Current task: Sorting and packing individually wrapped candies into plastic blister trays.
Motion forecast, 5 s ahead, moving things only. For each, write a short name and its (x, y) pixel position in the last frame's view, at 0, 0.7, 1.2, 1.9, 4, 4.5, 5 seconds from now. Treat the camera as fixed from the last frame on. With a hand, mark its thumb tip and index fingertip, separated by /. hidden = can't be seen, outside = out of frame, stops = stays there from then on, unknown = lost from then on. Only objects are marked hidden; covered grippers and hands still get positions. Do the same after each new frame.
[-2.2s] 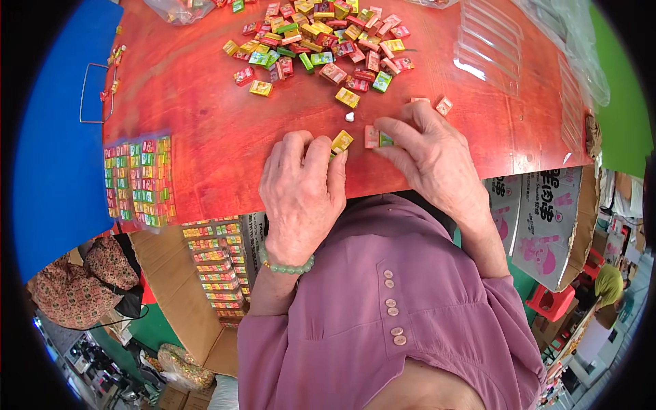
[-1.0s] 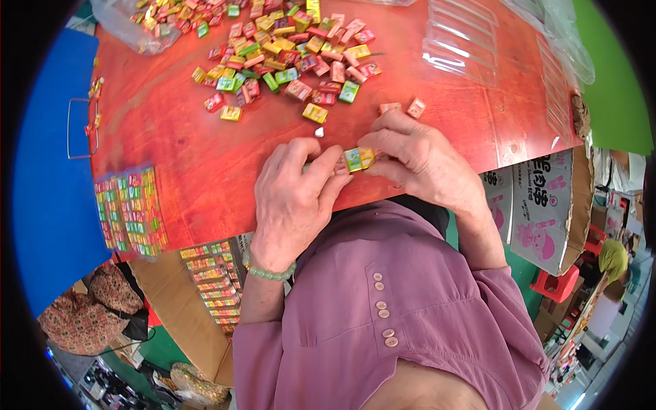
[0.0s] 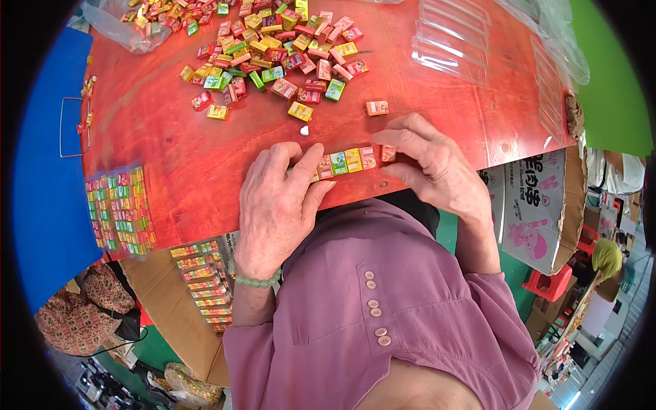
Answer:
row of mixed wrapped candies: (340, 163) (402, 123) (447, 64) (451, 66) (463, 73) (436, 95) (442, 96)
clear plastic blister tray: (448, 66) (448, 66) (448, 66) (451, 67) hidden (439, 95) (445, 96)
clear plastic blister tray: (450, 50) (450, 50) (450, 50) (450, 50) hidden (449, 71) (445, 59)
left hand: (323, 185)/(317, 148) (385, 131)/(386, 109) (433, 67)/(435, 51) (440, 97)/(436, 52) (453, 106)/(447, 63) (416, 142)/(428, 79) (427, 145)/(434, 90)
right hand: (391, 168)/(378, 137) (416, 137)/(419, 110) (457, 77)/(462, 61) (458, 104)/(467, 67) (444, 71)/(467, 83) (437, 139)/(455, 92) (446, 119)/(456, 89)

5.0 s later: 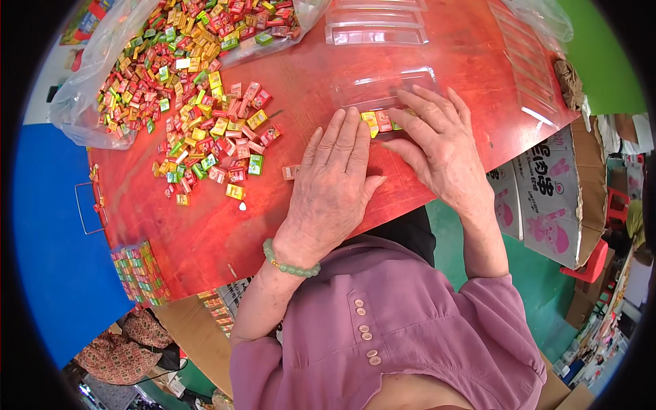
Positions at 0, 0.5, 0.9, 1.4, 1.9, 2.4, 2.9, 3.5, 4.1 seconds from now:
row of mixed wrapped candies: (378, 122) (370, 121) (376, 117) (400, 133) (424, 150) (281, 209) (139, 267) (150, 267) (148, 266)
clear plastic blister tray: (379, 122) (371, 122) (375, 118) (400, 134) (424, 151) (281, 215) (139, 269) (150, 268) (148, 266)
left hand: (375, 179)/(363, 121) (373, 177)/(362, 123) (381, 177)/(360, 123) (388, 162)/(376, 131) (397, 176)/(387, 152) (243, 223)/(244, 198) (147, 308)/(143, 298) (164, 295)/(154, 293) (167, 299)/(156, 298)
right hand: (390, 146)/(393, 108) (378, 135)/(372, 110) (395, 128)/(382, 112) (411, 149)/(400, 129) (421, 163)/(415, 131) (306, 207)/(266, 183) (139, 265)/(124, 264) (149, 261)/(139, 267) (135, 232)/(125, 234)

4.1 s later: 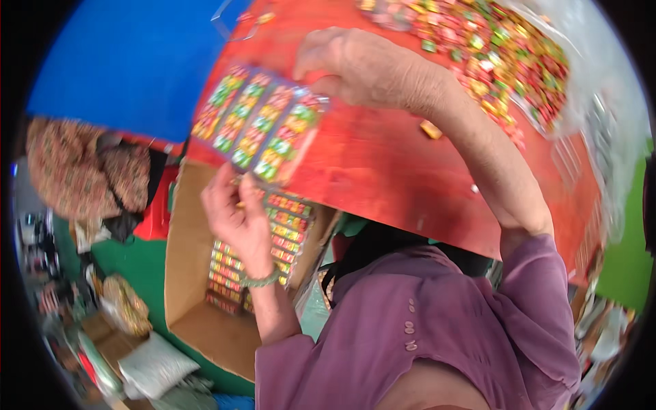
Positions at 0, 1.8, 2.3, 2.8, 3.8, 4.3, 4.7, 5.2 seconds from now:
pink wrapped candy: hidden (508, 225) (517, 225) (517, 215) hidden hidden hidden hidden
red wrapped candy: hidden (479, 200) (479, 200) (479, 200) (469, 210) (477, 225) (477, 224) (483, 220)
yellow wrapped candy: hidden (493, 201) (493, 201) (493, 201) (474, 217) (490, 227) (478, 232) (483, 225)
yellow wrapped candy: hidden (445, 204) (441, 204) (442, 205) hidden hidden hidden (446, 191)
left hand: (246, 179)/(230, 165) (450, 210)/(456, 185) (448, 208)/(451, 184) (444, 208)/(454, 187) (452, 202)/(459, 181) (449, 205)/(463, 181) (450, 201)/(460, 180) (440, 196)/(453, 174)
right hand: (321, 86)/(305, 72) (497, 231)/(506, 226) (503, 224)/(515, 233) (499, 217)/(511, 207) (479, 228)/(486, 210) (489, 234)/(499, 218) (473, 240)/(492, 220) (478, 229)/(491, 213)

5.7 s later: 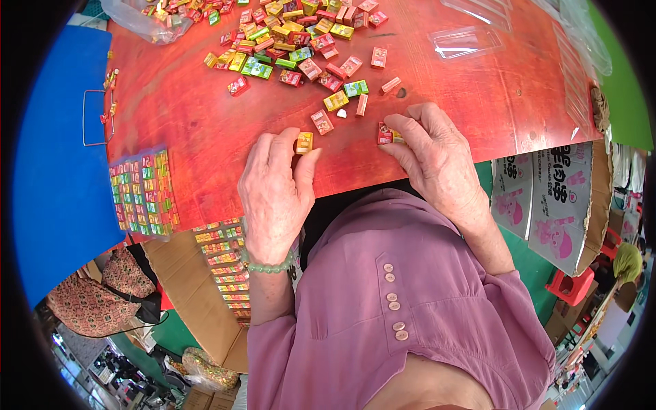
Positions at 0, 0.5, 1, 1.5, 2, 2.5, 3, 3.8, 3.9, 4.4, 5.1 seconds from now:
row of red, pink and yellow candies: hidden hidden hidden hidden hidden hidden (339, 109) (350, 117) (352, 116) (367, 120) (354, 130)
yellow wrapped candy: (336, 100) (336, 100) (336, 100) (336, 100) (336, 100) (339, 95) (336, 107) (343, 121) (345, 120) (349, 121) hidden
red wrapped candy: (384, 133) (381, 129) hidden hidden hidden (381, 131) (381, 130) (381, 130) (383, 129) (380, 118) hidden
yellow wrapped candy: (398, 136) hidden hidden hidden hidden (394, 137) (396, 134) (398, 129) (400, 129) (395, 118) hidden
pink wrapped candy: (322, 122) (323, 124) (319, 115) (317, 98) (313, 98) (319, 106) (326, 115) hidden hidden hidden hidden
yellow wrapped candy: (304, 142) hidden hidden hidden (301, 108) hidden hidden hidden hidden hidden hidden
small white piece: (341, 113) (341, 113) (341, 113) (341, 113) (359, 201) hidden hidden hidden hidden hidden hidden
left hand: (309, 152)/(296, 129) (332, 136)/(313, 107) (326, 124)/(314, 100) (321, 107)/(313, 86) (320, 104)/(310, 84) (331, 112)/(328, 94) (334, 124)/(329, 98) (351, 136)/(346, 102) (352, 134)/(348, 102) (353, 138)/(351, 102) (330, 144)/(333, 115)
right hand: (389, 148)/(392, 120) (385, 145)/(387, 115) (362, 119)/(362, 99) (359, 115)/(358, 105) (386, 177)/(361, 168) (370, 110)/(372, 96) (359, 120)/(356, 102) (388, 150)/(390, 107) (388, 147)/(390, 107) (392, 136)/(386, 102) (374, 144)/(372, 111)

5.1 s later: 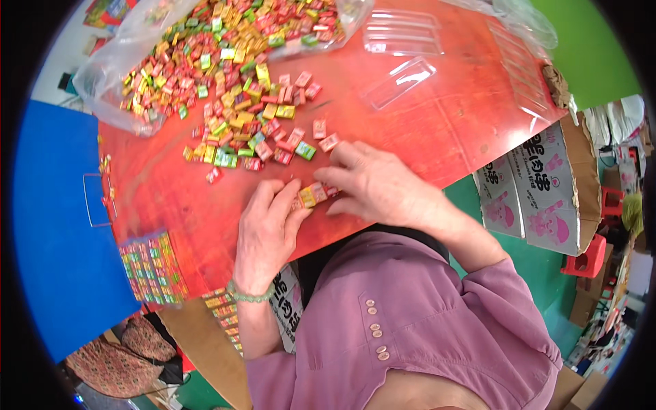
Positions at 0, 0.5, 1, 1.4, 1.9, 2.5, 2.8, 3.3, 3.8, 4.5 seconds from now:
clear plastic blister tray: (399, 83) (399, 83) (399, 83) (401, 82) (403, 86) (419, 114) (416, 121) (414, 122) (424, 121) (385, 184)
row of red, pink and yellow candies: (315, 194) (369, 135) (398, 79) (402, 80) (404, 86) (420, 114) (418, 120) (417, 120) (425, 121) (384, 184)
stack of empty clear trays: (403, 33) (403, 33) (403, 33) (403, 33) (403, 33) (403, 33) (403, 33) (403, 33) (403, 33) (401, 48)
left hand: (299, 209)/(295, 185) (352, 151)/(347, 135) (387, 100)/(376, 91) (394, 113)/(381, 85) (402, 131)/(378, 83) (409, 157)/(389, 99) (412, 167)/(387, 104) (401, 171)/(384, 114) (410, 156)/(397, 106) (359, 216)/(357, 178)
right hand: (334, 202)/(326, 174) (382, 144)/(379, 121) (403, 90)/(396, 70) (409, 90)/(400, 67) (418, 126)/(419, 78) (432, 155)/(439, 110) (432, 162)/(439, 117) (429, 164)/(437, 117) (437, 157)/(440, 120) (402, 60)/(401, 37)

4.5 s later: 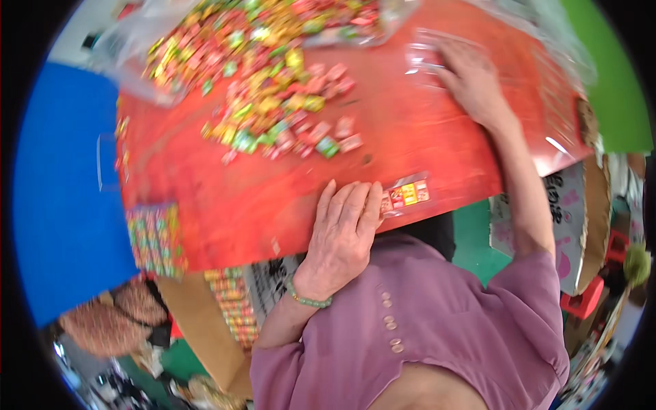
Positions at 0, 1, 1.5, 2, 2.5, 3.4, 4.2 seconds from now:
clear plastic blister tray: (403, 195) (210, 228) stops
row of red, pink and yellow candies: (403, 195) (211, 228) stops
stack of empty clear trays: (441, 56) (435, 114) stops
left hand: (372, 220)/(377, 184) (272, 176)/(267, 135) (296, 179)/(283, 145) (290, 133)/(264, 122) (322, 162)/(319, 144) (296, 197)/(289, 177) (300, 206)/(292, 186)
right hand: (440, 69)/(442, 45) (344, 146)/(328, 116) (338, 191)/(321, 156) (328, 190)/(311, 154) (325, 188)/(320, 142) (355, 193)/(350, 178) (318, 181)/(311, 159)

